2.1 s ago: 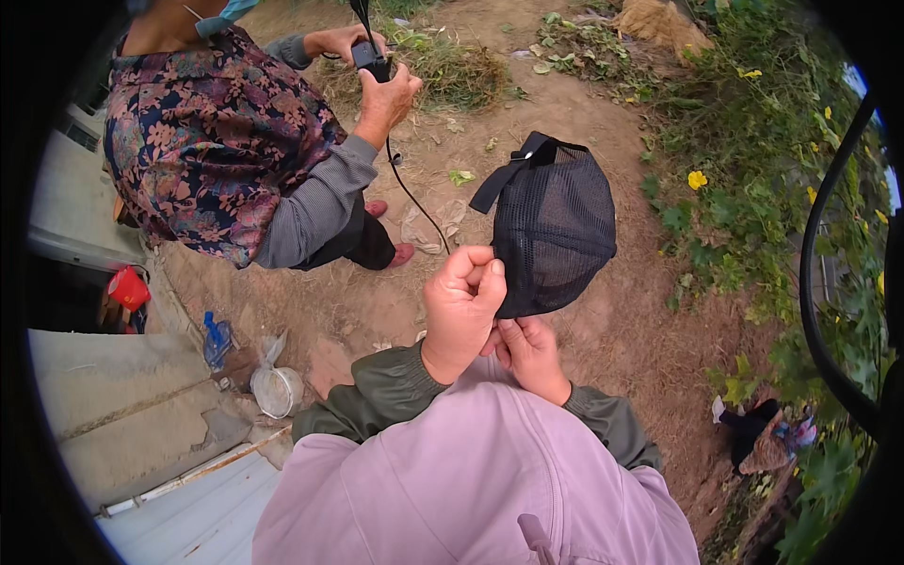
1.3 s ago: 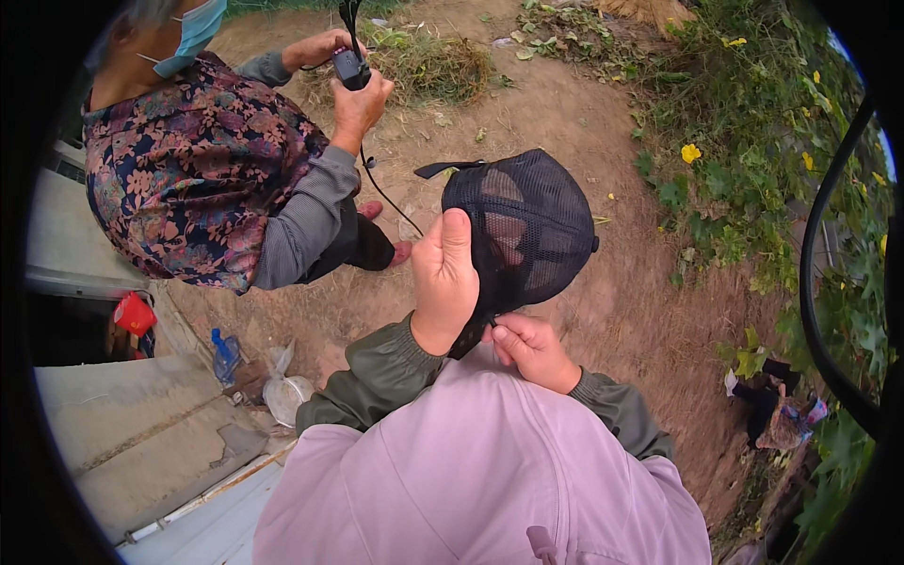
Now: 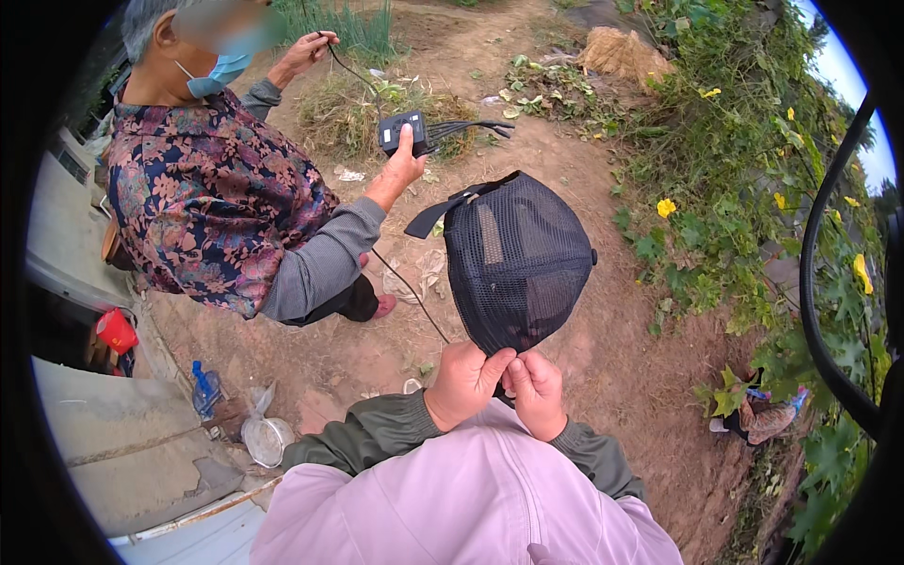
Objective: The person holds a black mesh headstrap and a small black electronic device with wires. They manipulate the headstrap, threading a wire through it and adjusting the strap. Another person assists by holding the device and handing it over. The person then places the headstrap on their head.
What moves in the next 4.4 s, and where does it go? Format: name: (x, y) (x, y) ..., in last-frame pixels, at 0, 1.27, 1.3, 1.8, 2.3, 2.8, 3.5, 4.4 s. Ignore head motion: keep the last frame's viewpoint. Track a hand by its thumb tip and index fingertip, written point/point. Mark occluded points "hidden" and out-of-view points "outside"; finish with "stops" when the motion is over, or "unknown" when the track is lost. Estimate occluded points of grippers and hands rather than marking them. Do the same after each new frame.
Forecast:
black mesh headstrap cap with attached camera: (517, 264) (494, 354) (493, 354) (478, 367) (487, 348) (490, 324) (553, 288) (602, 283)
left hand: (513, 355)/(511, 351) (479, 344)/(475, 317) (479, 342)/(474, 315) (463, 337)/(444, 316) (465, 346)/(450, 318) (470, 319)/(454, 309) (467, 317)/(475, 296) (483, 299)/(523, 318)
right hand: (510, 362)/(506, 371) (502, 311)/(495, 313) (501, 311)/(493, 314) (487, 322)/(476, 330) (506, 295)/(499, 304) (509, 277)/(500, 280) (580, 236)/(566, 234) (647, 227)/(642, 220)

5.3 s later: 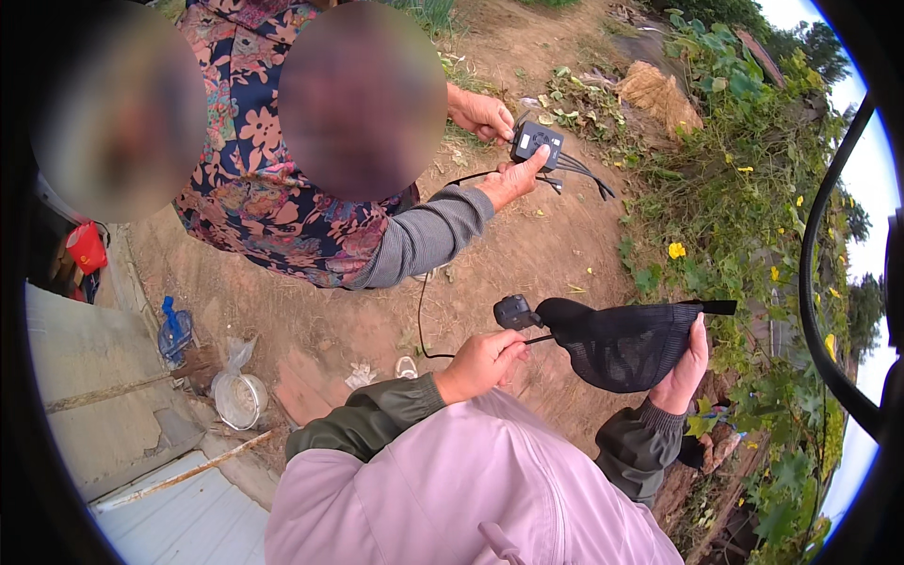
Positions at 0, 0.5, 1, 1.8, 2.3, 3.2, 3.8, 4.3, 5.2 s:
black mesh headstrap cap with attached camera: (626, 343) (596, 350) (560, 351) (552, 345) (562, 298) (568, 302) (572, 330) (552, 323) (554, 338)
left hand: (520, 348)/(525, 347) (485, 359)/(494, 351) (477, 359)/(479, 356) (477, 331)/(477, 287) (504, 336)/(496, 297) (553, 280)/(563, 258) (570, 348)/(577, 284) (547, 312)/(551, 270) (543, 356)/(561, 327)
right hand: (699, 314)/(688, 308) (674, 322)/(664, 320) (638, 319)/(627, 318) (614, 323)/(609, 322) (643, 327)/(648, 320) (516, 369)/(509, 364) (522, 378)/(511, 383) (514, 384)/(515, 380) (541, 387)/(544, 378)

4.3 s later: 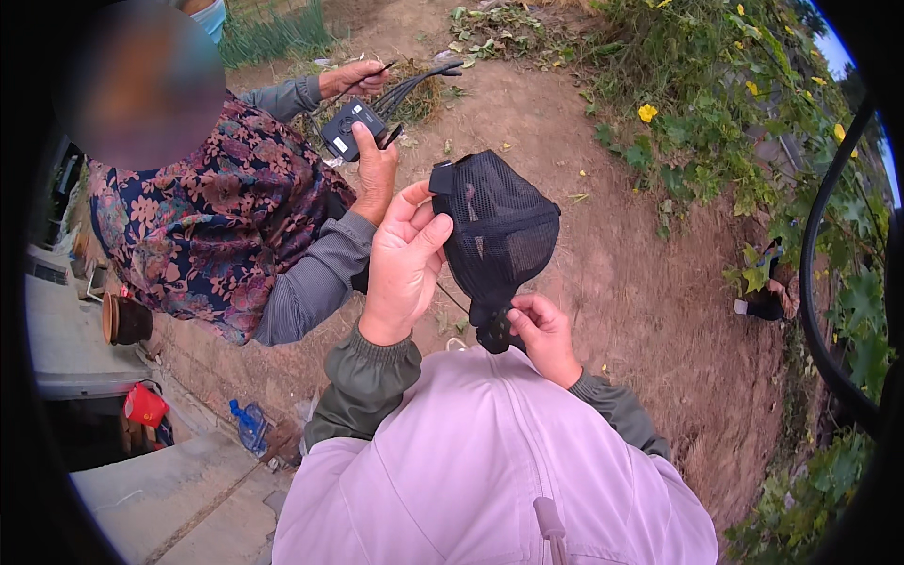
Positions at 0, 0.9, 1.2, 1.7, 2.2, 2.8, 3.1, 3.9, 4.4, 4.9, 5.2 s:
black mesh headstrap cap with attached camera: (497, 233) (486, 244) (507, 322) (502, 347) (487, 317) (487, 322) (492, 315) (489, 246) (490, 241) (490, 261) (485, 243)
left hand: (454, 223)/(442, 182) (480, 269)/(477, 230) (463, 288)/(478, 284) (475, 324)/(477, 321) (443, 327)/(456, 329) (445, 323)/(456, 326) (447, 313)/(465, 312) (448, 277)/(457, 266) (457, 268)/(462, 259) (467, 260)/(471, 245) (488, 257)/(486, 242)
right hand: (510, 313)/(511, 308) (507, 303)/(508, 291) (541, 314)/(526, 315) (533, 335)/(515, 336) (512, 345)/(507, 325) (510, 368)/(501, 349) (504, 351)/(501, 328) (499, 308)/(511, 284) (508, 293)/(523, 272) (512, 282)/(519, 267) (511, 278)/(514, 263)

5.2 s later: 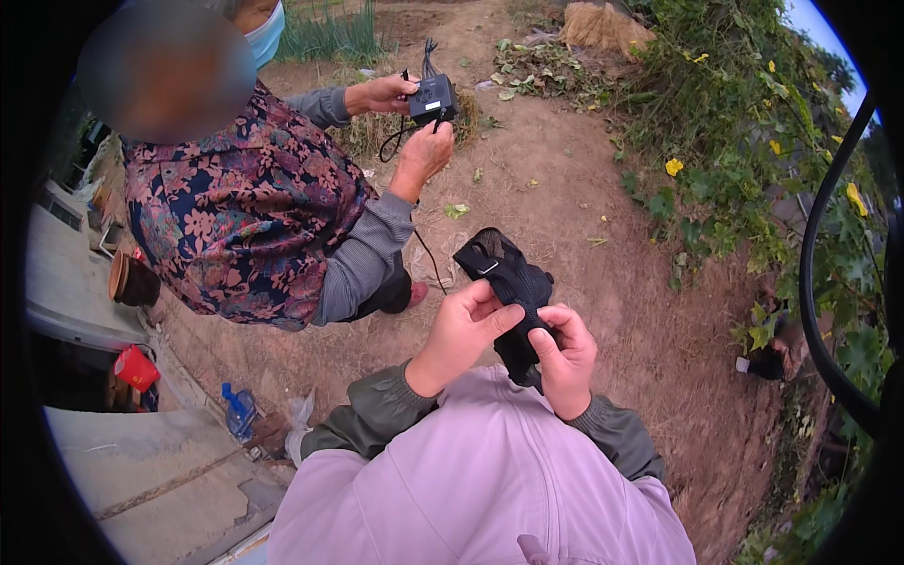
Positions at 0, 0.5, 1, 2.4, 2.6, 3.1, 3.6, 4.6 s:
black mesh headstrap cap with attached camera: (516, 297) (546, 330) (558, 357) (536, 383) (537, 386) (524, 390) (517, 390) (510, 379)
left hand: (517, 310)/(517, 296) (533, 331)/(539, 322) (555, 339)/(574, 325) (520, 371)/(539, 361) (514, 380)/(536, 370) (505, 392)/(522, 381) (499, 380)/(508, 371) (496, 388)/(491, 383)
right hand: (534, 331)/(538, 317) (575, 324)/(556, 311) (593, 334)/(572, 323) (555, 372)/(548, 363) (551, 376)/(547, 364) (539, 393)/(542, 385) (536, 384)/(542, 380) (530, 393)/(537, 388)

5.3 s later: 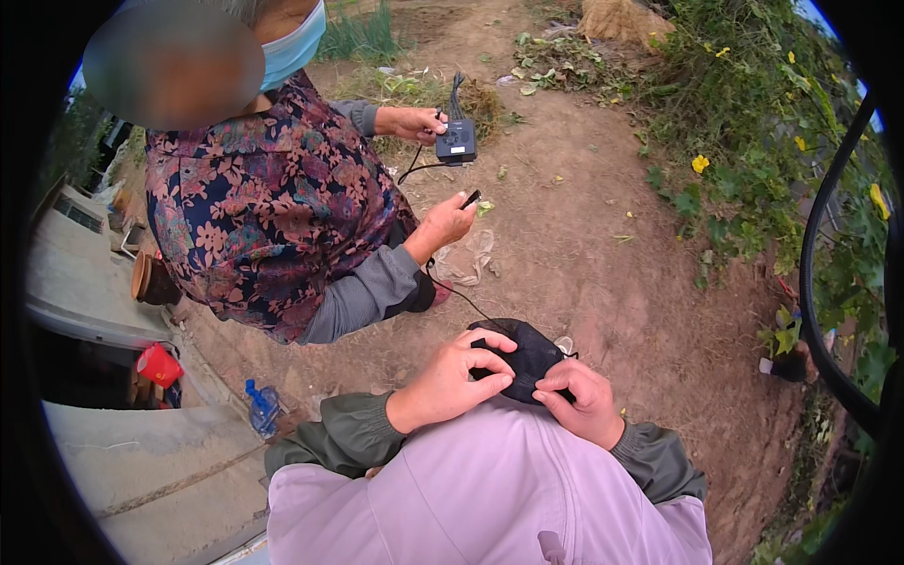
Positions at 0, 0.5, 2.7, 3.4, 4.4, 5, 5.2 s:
black mesh headstrap cap with attached camera: (525, 359) (512, 303) (523, 304) (523, 320) (519, 339) (531, 346) (532, 338)
left hand: (505, 384)/(505, 375) (504, 333)/(509, 340) (502, 332)/(492, 309) (505, 335)/(494, 324) (515, 380)/(515, 360) (503, 364)/(514, 339) (515, 374)/(520, 338)
right hand: (537, 392)/(547, 386) (527, 344)/(539, 339) (520, 359)/(527, 357) (520, 365)/(524, 368) (523, 388)/(525, 390) (520, 386)/(523, 388) (513, 383)/(517, 384)

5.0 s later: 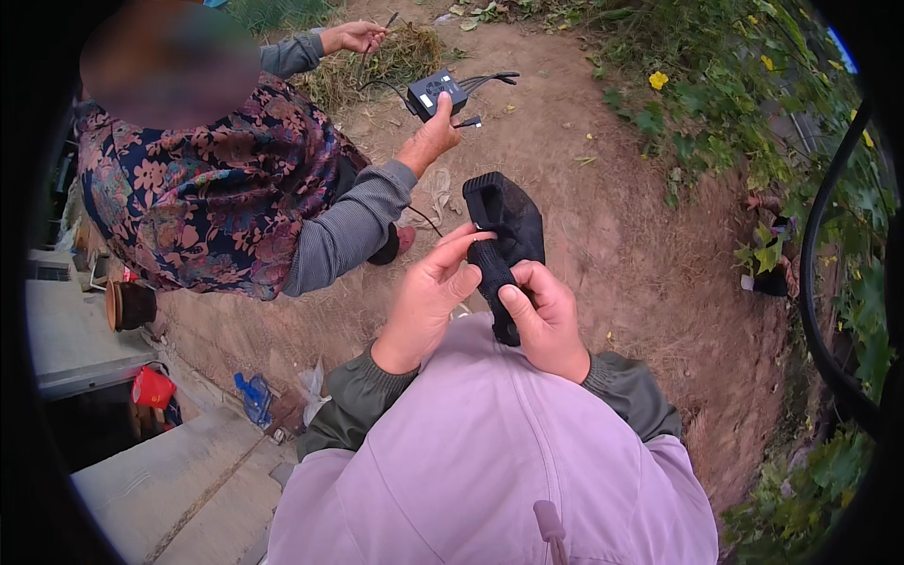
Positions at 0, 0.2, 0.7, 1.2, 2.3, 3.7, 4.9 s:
black mesh headstrap cap with attached camera: (506, 243) (506, 235) (492, 250) (514, 248) (531, 224) (556, 207) (542, 215)
left hand: (478, 266)/(486, 240) (493, 274)/(493, 238) (465, 245)/(471, 219) (500, 260)/(481, 226) (516, 230)/(495, 210) (571, 208)/(543, 174) (531, 191)/(488, 150)
right hand: (501, 291)/(505, 294) (493, 289)/(498, 290) (479, 302)/(483, 297) (496, 296)/(509, 305) (510, 268)/(519, 275) (533, 291)/(518, 306) (529, 318)/(515, 306)

